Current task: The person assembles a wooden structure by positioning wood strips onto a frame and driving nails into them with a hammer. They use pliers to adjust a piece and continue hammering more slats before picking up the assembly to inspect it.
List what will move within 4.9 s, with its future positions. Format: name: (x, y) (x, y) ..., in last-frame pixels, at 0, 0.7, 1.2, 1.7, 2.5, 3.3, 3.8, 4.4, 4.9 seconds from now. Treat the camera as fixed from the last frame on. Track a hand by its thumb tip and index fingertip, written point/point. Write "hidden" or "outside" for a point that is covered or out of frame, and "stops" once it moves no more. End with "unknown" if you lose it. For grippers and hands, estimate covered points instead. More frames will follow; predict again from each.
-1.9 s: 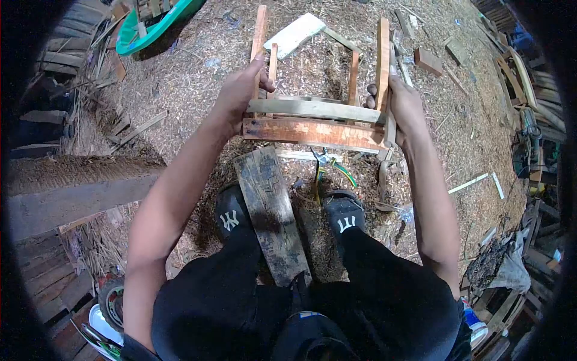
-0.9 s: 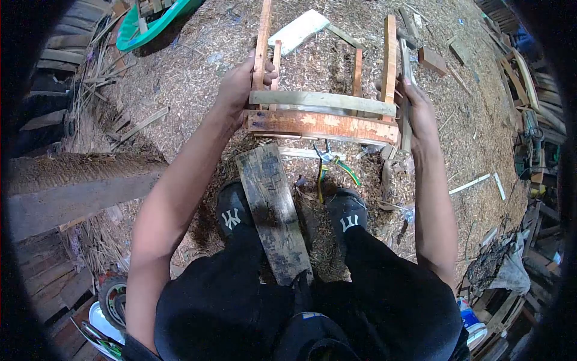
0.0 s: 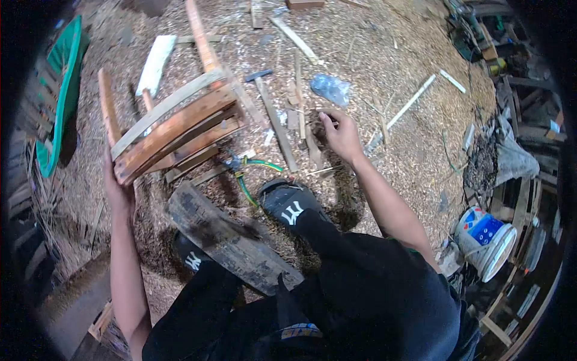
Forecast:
left hand: (104, 156)/(115, 142) (104, 151)/(104, 133) (107, 150)/(106, 134) (113, 151)/(106, 133) (118, 144)/(107, 129) stops
right hand: (324, 116)/(322, 113) (346, 101)/(346, 98) (351, 98)/(354, 97) (359, 92)/(358, 90) (215, 86)/(211, 76) (222, 90)/(216, 84) (224, 92)/(213, 86) (224, 83)/(219, 75) (223, 88)/(217, 81)

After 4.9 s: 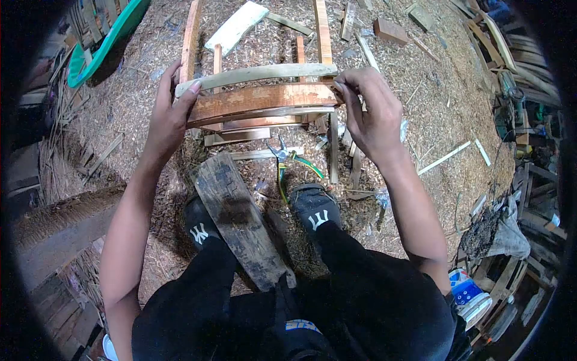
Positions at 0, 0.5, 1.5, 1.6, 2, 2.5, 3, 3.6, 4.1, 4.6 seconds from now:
right hand: (341, 88)/(344, 80) (339, 93)/(343, 84) (344, 88)/(347, 80) (342, 88)/(345, 79) (338, 93)/(344, 81) (338, 91)/(342, 81) (339, 94)/(341, 83) (339, 98)/(338, 85) (342, 100)/(341, 86) (329, 156)/(342, 153)

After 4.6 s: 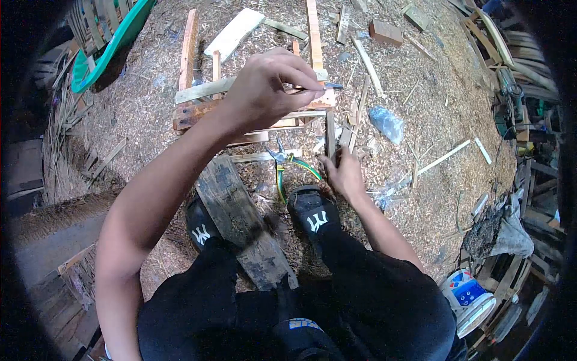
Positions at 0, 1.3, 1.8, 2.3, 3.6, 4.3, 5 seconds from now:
wooden-handled hammer: (331, 133) (384, 115) (399, 101) (389, 106) (379, 112) (391, 106) (391, 105)
right hand: (326, 157)/(339, 155) (423, 169)/(421, 137) (432, 161)/(436, 134) (427, 165)/(428, 136) (427, 168)/(423, 138) (430, 165)/(428, 136) (430, 165)/(432, 138)

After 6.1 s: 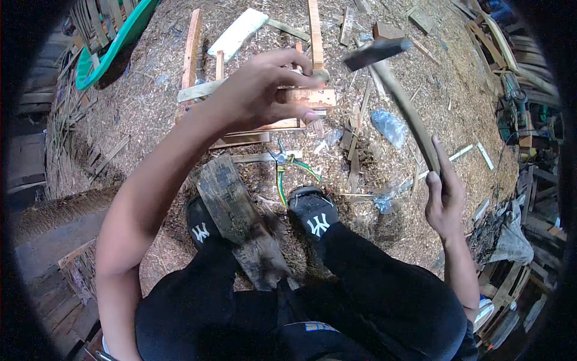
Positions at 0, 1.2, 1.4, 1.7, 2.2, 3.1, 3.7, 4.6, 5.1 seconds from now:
wooden-handled hammer: (404, 104) (385, 118) (405, 106) (411, 111) (373, 120) (420, 127) (426, 145) (370, 111) (384, 119)
left hand: (305, 105)/(317, 87) (291, 118)/(299, 81) (284, 116)/(299, 80) (284, 114)/(298, 79) stops
right hand: (428, 173)/(430, 144) (414, 173)/(412, 147) (420, 170)/(417, 143) (417, 175)/(416, 147) (407, 172)/(400, 144) (405, 173)/(406, 148) (405, 183)/(418, 163) (405, 169)/(396, 136) (399, 172)/(393, 142)

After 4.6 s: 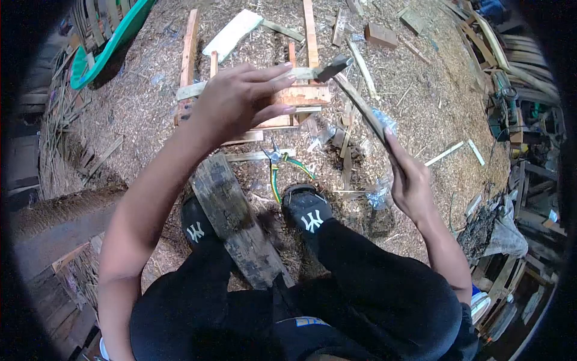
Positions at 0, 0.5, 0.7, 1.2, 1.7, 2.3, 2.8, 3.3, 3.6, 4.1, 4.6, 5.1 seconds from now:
wooden frame with curved slats: (250, 89) (249, 89) (249, 89) (254, 92) (248, 93) (255, 111) (242, 100) (239, 98) (244, 100) (238, 108) (238, 115) (222, 92)
wooden-handled hammer: (362, 106) (377, 114) (361, 117) (351, 135) (338, 130) stops
left hand: (280, 108)/(293, 77) (277, 108)/(290, 78) (283, 111)/(289, 81) (209, 75)/(203, 49) (178, 65)/(198, 75) (169, 78)/(190, 95) (194, 103)/(201, 114) (189, 88)/(193, 103) (170, 64)/(185, 64) (163, 74)/(182, 88) (152, 66)/(174, 85) (147, 48)/(164, 66)
right hand: (397, 163)/(388, 131) (391, 166)/(385, 137) (388, 167)/(384, 136) (363, 153)/(365, 149) (291, 52)/(292, 59) (304, 67)/(303, 67) (286, 85)/(285, 87) (281, 75)/(285, 79) (293, 39)/(284, 43) (292, 45)/(282, 55) (296, 42)/(283, 64) (322, 109)/(325, 118)

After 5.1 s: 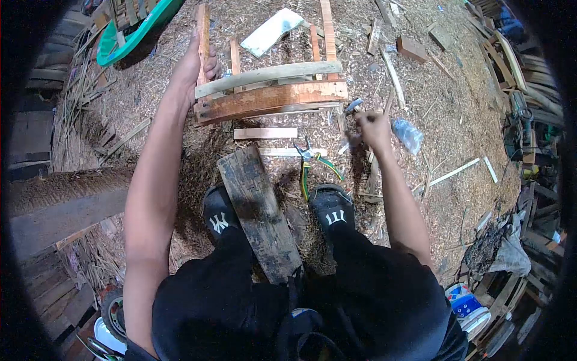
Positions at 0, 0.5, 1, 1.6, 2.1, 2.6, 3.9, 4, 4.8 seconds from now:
wooden frame with curved slats: (269, 85) (262, 83) (278, 70) (283, 77) stops
short wood strip: (342, 120) (345, 105) (361, 109) (366, 121) (330, 168) (244, 170) stops
wooden-handled hammer: (359, 114) (359, 114) (359, 114) (359, 114) (359, 114) (359, 114) (359, 114) (359, 114) (369, 128)
left hand: (195, 30)/(212, 50) (191, 31)/(208, 53) (210, 25)/(233, 36) (177, 91)/(196, 91) (193, 149)/(208, 152) (212, 164)/(213, 155) (227, 173)/(239, 164) (227, 173)/(238, 164) (228, 180)/(238, 164)
right hand: (357, 114)/(359, 123) (350, 131)/(356, 133) (377, 123)/(370, 116) (388, 144)/(379, 137) (360, 188)/(354, 180) (280, 162)/(278, 161) (273, 141)/(274, 152) (272, 153)/(277, 156) (375, 145)/(381, 135)

